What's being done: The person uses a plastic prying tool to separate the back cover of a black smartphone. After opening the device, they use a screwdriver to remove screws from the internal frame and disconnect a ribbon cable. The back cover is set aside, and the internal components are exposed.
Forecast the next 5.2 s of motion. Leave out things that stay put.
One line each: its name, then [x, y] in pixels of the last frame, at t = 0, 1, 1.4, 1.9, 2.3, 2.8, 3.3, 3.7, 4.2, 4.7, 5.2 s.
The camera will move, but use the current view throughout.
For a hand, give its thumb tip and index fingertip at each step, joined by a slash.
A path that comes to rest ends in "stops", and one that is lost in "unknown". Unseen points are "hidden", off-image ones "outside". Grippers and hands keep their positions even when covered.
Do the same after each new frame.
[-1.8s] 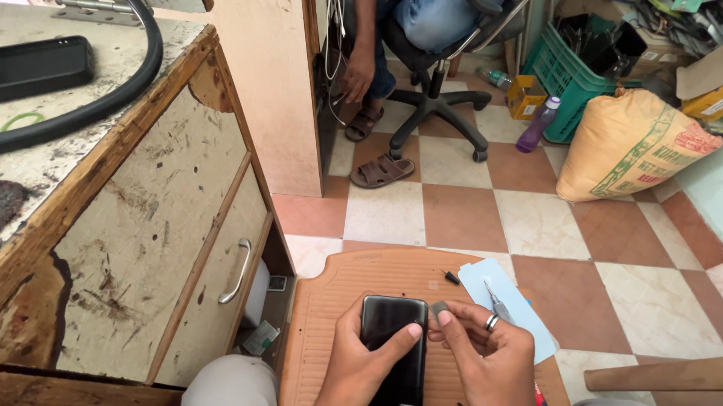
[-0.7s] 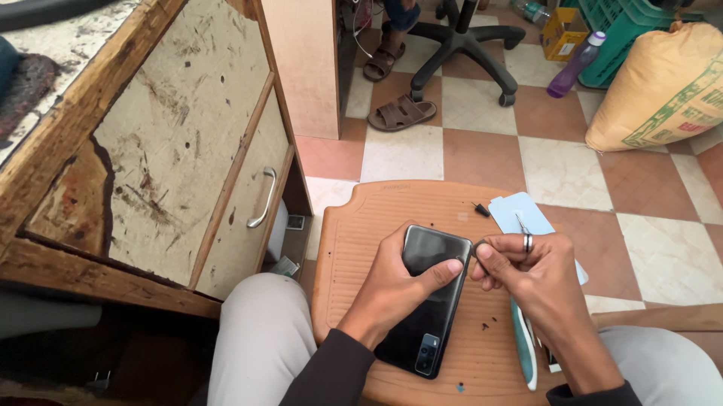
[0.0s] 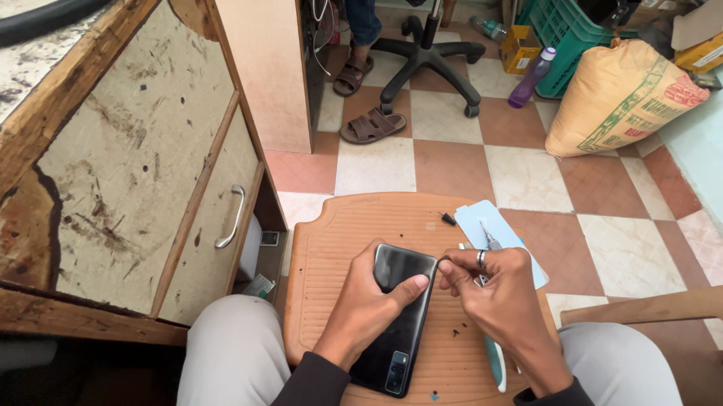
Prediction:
black smartphone: [394, 320] [403, 321] [393, 307] [400, 313] [402, 319] [404, 319] [406, 320] [405, 318] [406, 319] [415, 324] [411, 326]
left hand: [428, 279]/[411, 267] [432, 280]/[404, 256] [422, 268]/[397, 247] [430, 274]/[403, 254] [430, 277]/[406, 257] [430, 276]/[426, 246] [422, 275]/[420, 237] [418, 268]/[410, 246] [420, 271]/[413, 248] [429, 276]/[437, 256] [420, 276]/[430, 255]
right hand: [442, 262]/[438, 266] [444, 270]/[445, 280] [445, 256]/[431, 264] [440, 258]/[438, 274] [442, 262]/[448, 272] [440, 258]/[439, 256] [436, 257]/[442, 277] [439, 256]/[437, 266] [440, 266]/[447, 277] [450, 272]/[468, 275] [450, 267]/[464, 271]

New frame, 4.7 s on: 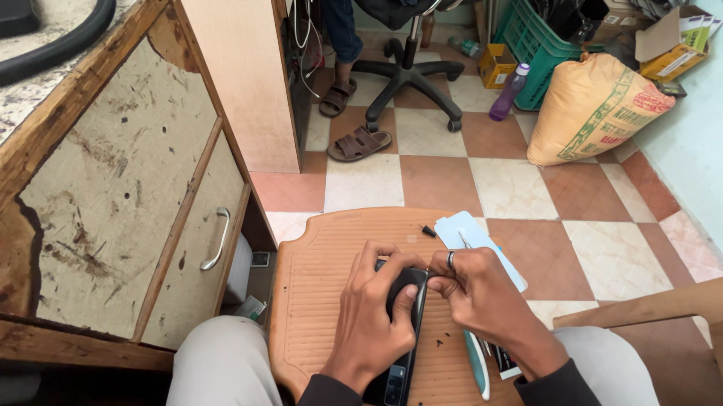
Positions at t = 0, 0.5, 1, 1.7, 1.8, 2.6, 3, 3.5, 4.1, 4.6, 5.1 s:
small flat prying tool: [429, 276] [424, 276] [426, 274] [428, 279] [425, 277] [425, 270] [421, 274] [423, 283] [417, 284] [419, 278] [422, 295]
left hand: [410, 287]/[417, 267] [402, 288]/[410, 267] [399, 287]/[410, 266] [401, 288]/[411, 267] [400, 286]/[411, 266] [390, 277]/[399, 262] [393, 276]/[399, 264] [389, 275]/[397, 262] [387, 267]/[395, 264] [390, 274]/[397, 264] [390, 273]/[395, 265]
right hand: [433, 282]/[450, 284] [432, 277]/[446, 281] [433, 276]/[432, 276] [434, 282]/[434, 281] [432, 281]/[434, 277] [426, 271]/[421, 275] [424, 277]/[433, 294] [421, 273]/[429, 298] [419, 286]/[432, 303] [419, 285]/[429, 310] [421, 276]/[427, 307]

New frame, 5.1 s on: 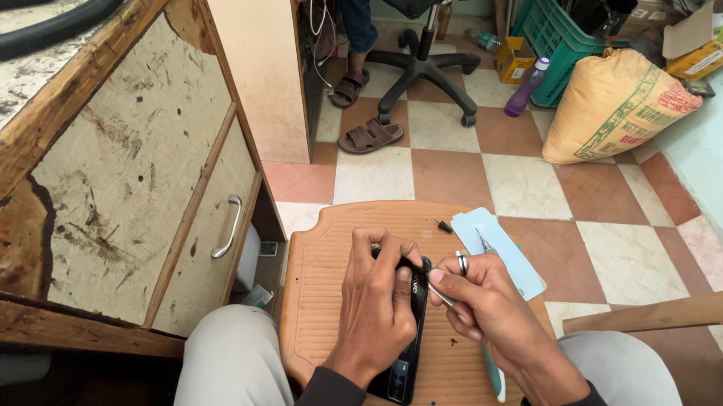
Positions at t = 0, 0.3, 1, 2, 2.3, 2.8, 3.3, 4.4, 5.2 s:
black smartphone: [401, 329] [398, 326] [392, 324] [403, 328] [407, 328] [391, 326] [376, 332] [375, 292] [387, 333]
small flat prying tool: [436, 290] [434, 285] [426, 278] [431, 287] [431, 296] [424, 289] [398, 296] hidden [403, 305]
left hand: [405, 266]/[411, 258] [401, 262]/[408, 259] [397, 255]/[403, 253] [406, 266]/[410, 261] [406, 272]/[414, 263] [423, 266]/[397, 253] [387, 253]/[369, 266] [395, 263]/[381, 270] [388, 238]/[384, 261]
right hand: [436, 271]/[441, 302] [434, 269]/[438, 299] [428, 277]/[431, 297] [429, 293]/[442, 309] [432, 299]/[453, 313] [425, 290]/[417, 292] [402, 302]/[403, 309] [402, 310]/[415, 323] [403, 311]/[431, 330]

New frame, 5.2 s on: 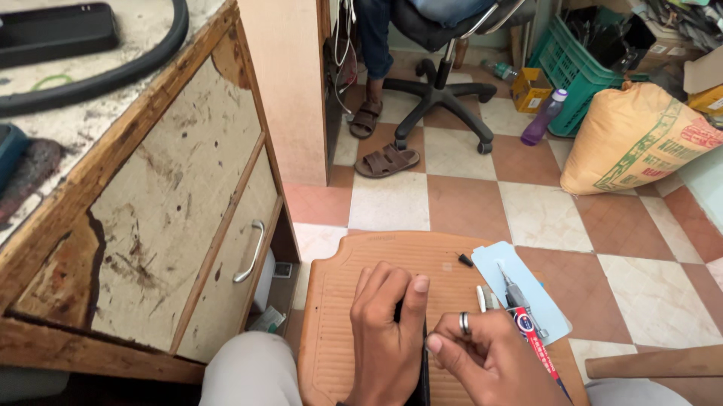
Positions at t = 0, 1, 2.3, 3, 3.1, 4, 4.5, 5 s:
black smartphone: [418, 370] [420, 375] [424, 392] stops
small flat prying tool: [428, 339] [437, 327] [439, 346] [443, 352] [443, 347] [449, 380] [434, 364] [446, 394]
left hand: [420, 274]/[414, 295] [406, 272]/[406, 302] [424, 282]/[423, 318] [434, 287]/[432, 320] [434, 287]/[428, 322] [428, 285]/[419, 332] [416, 281]/[415, 333] [416, 282]/[412, 334]
right hand: [429, 345]/[457, 367] [441, 331]/[442, 343] [438, 351]/[459, 381] [439, 343]/[460, 380] [446, 348]/[466, 377] [443, 357]/[461, 385] [438, 366]/[464, 390] [438, 366]/[469, 399]

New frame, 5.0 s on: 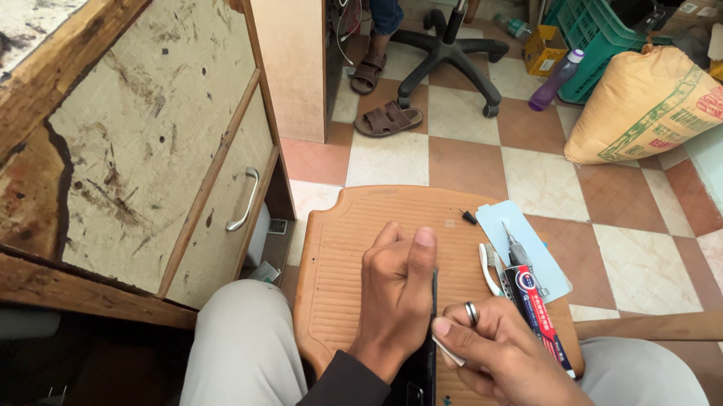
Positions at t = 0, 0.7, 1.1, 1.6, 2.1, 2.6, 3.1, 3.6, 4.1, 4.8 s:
black smartphone: [424, 347] [419, 336] [427, 332] [431, 331] [434, 329] [435, 325] [444, 327] [449, 323] [451, 323] [452, 328]
small flat prying tool: [446, 350] [457, 323] [462, 311] [458, 307] [460, 310] [461, 320] [467, 307] [474, 307] [472, 307] [476, 317]
left hand: [426, 230]/[416, 287] [424, 275]/[403, 280] [432, 280]/[410, 279] [429, 304]/[418, 275] [458, 337]/[430, 269] [439, 328]/[432, 276] [440, 321]/[415, 273] [450, 318]/[410, 272] [455, 321]/[417, 271] [453, 318]/[438, 274]
right hand: [440, 322]/[470, 356] [453, 330]/[452, 328] [460, 321]/[456, 296] [457, 309]/[456, 306] [461, 313]/[460, 312] [460, 309]/[467, 340] [465, 306]/[462, 329] [476, 306]/[475, 319] [477, 315]/[478, 317] [475, 325]/[487, 328]

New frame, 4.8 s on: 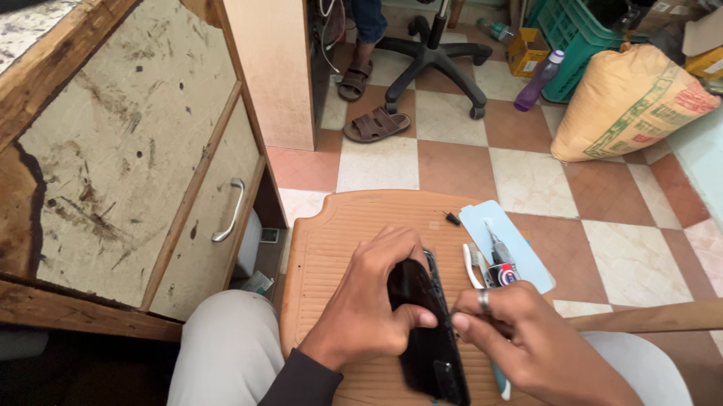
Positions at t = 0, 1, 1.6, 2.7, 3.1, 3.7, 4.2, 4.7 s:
black smartphone: [428, 329] [426, 327] [430, 332] [431, 325] [428, 306] [423, 309] [419, 302] [431, 312]
small flat prying tool: [454, 317] [446, 321] [454, 322] [464, 337] [435, 267] [439, 256] hidden hidden
left hand: [429, 319]/[412, 276] [426, 317]/[409, 280] [430, 322]/[415, 282] [424, 320]/[400, 283] [436, 306]/[392, 275] [414, 278]/[417, 240] [361, 235]/[457, 263] [398, 250]/[447, 274]
right hand: [456, 325]/[468, 327] [449, 312]/[466, 342] [461, 334]/[486, 349] [455, 321]/[477, 352] [437, 274]/[450, 274] [431, 309]/[433, 272] [440, 289]/[477, 239] [409, 308]/[453, 245]

